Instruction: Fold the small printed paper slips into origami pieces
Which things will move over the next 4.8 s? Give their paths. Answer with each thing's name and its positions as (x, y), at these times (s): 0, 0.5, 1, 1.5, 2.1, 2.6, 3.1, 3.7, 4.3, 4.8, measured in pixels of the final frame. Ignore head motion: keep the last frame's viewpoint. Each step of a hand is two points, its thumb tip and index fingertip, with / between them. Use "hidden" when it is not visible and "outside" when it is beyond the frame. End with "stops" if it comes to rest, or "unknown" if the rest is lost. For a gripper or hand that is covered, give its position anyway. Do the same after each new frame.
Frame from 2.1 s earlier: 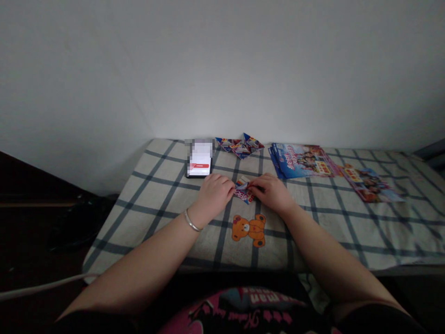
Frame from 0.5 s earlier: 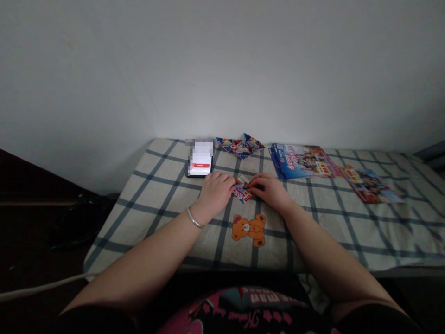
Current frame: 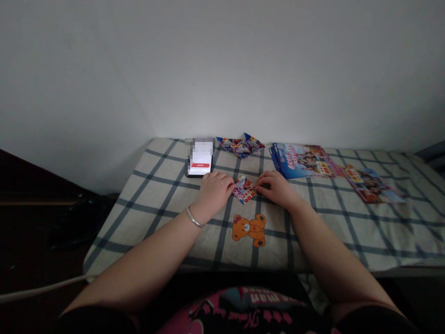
left hand: (236, 185)/(232, 187) (235, 182)/(232, 184) (235, 183)/(239, 180) stops
right hand: (255, 188)/(256, 189) (250, 183)/(246, 182) (248, 186)/(243, 183) (248, 188)/(242, 186) (249, 190)/(245, 191) (262, 189)/(256, 191) (258, 188)/(245, 186) (247, 194)/(236, 189) (253, 189)/(246, 191) (262, 188)/(255, 192)

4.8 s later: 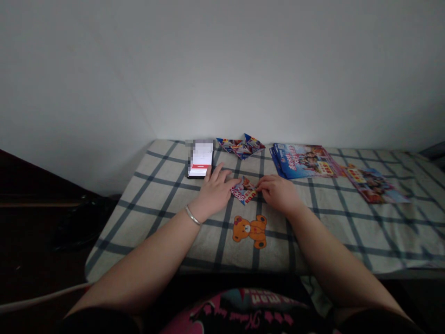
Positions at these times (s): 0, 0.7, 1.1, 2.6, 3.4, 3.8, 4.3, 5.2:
left hand: (229, 188)/(240, 181) (237, 189)/(239, 182) (241, 193)/(239, 184) (230, 179)/(240, 176) (235, 189)/(241, 193) (238, 190)/(243, 193) (241, 200)/(246, 190) (241, 199)/(243, 190)
right hand: (263, 188)/(256, 193) (250, 188)/(249, 186) (249, 191)/(245, 186) (258, 179)/(255, 181) (253, 186)/(246, 179) (250, 189)/(245, 184) (254, 185)/(253, 183) (254, 195)/(249, 191)

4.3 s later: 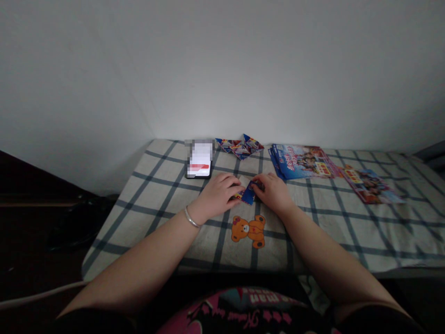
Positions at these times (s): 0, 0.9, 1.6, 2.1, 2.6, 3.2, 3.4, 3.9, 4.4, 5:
colorful printed folded paper: (245, 195) (244, 195) (244, 192) (245, 192) (245, 189) (246, 188) (244, 186) stops
left hand: (240, 201)/(245, 191) (240, 199)/(242, 190) (238, 200)/(240, 189) (237, 192)/(235, 192) (237, 191)/(234, 192) (238, 190)/(234, 192) (237, 189)/(234, 187) (235, 186)/(234, 185) (237, 189)/(238, 188) (239, 189)/(238, 185)
right hand: (253, 185)/(252, 183) (252, 195)/(247, 191) (251, 196)/(250, 196) (248, 196)/(244, 190) (252, 191)/(252, 192) (255, 189)/(256, 191) (254, 188)/(252, 187) (248, 183)/(251, 188) stops

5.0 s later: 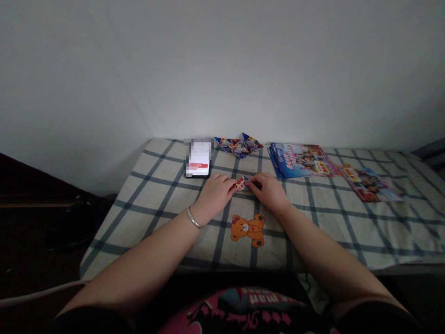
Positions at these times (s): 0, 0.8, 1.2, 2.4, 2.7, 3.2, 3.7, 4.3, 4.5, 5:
right hand: (248, 184)/(249, 186) (249, 184)/(251, 187) (249, 183)/(251, 186) (249, 183)/(251, 185) (249, 184)/(251, 185) (251, 183)/(250, 184) (257, 186)/(259, 189) (256, 185)/(260, 188) (256, 185)/(260, 188) (258, 189)/(260, 191)

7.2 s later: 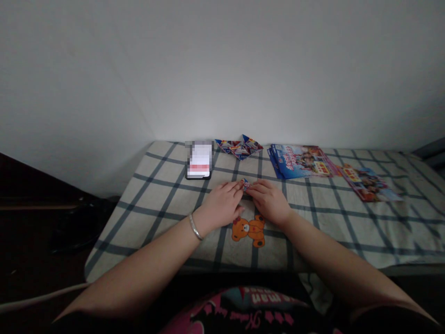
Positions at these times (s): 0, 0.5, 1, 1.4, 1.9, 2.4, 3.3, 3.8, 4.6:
left hand: (244, 206)/(245, 188) (242, 205)/(241, 188) (230, 199)/(230, 192) (228, 196)/(228, 193) (240, 195)/(240, 186) (240, 185)/(241, 183) (233, 181)/(235, 180) (237, 183)/(237, 178) (238, 184)/(240, 176)
right hand: (251, 195)/(243, 194) (251, 195)/(244, 194) (250, 198)/(242, 192) (250, 197)/(242, 193) (253, 192)/(248, 194) (250, 189)/(250, 188) (248, 188)/(241, 184) (242, 187)/(237, 183) (239, 189)/(237, 186)

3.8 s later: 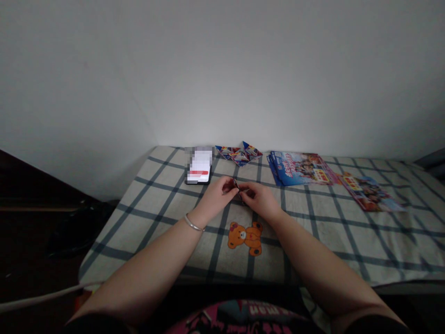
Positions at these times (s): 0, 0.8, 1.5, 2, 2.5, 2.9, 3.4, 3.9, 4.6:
colorful printed folded paper: (237, 186) (238, 191) (237, 193) stops
left hand: (236, 189)/(236, 184) (237, 190)/(239, 182) (238, 190)/(238, 184) (236, 190)/(241, 181) (235, 194)/(243, 188) (236, 198)/(245, 196) (232, 201)/(244, 201) (233, 202)/(240, 200) (232, 200)/(237, 194)
right hand: (241, 193)/(236, 189) (238, 195)/(236, 192) (238, 196)/(237, 192) (246, 192)/(240, 187) (251, 191)/(244, 190) (250, 193)/(245, 193) (243, 200)/(242, 190) (240, 201)/(239, 194) (239, 200)/(235, 187)

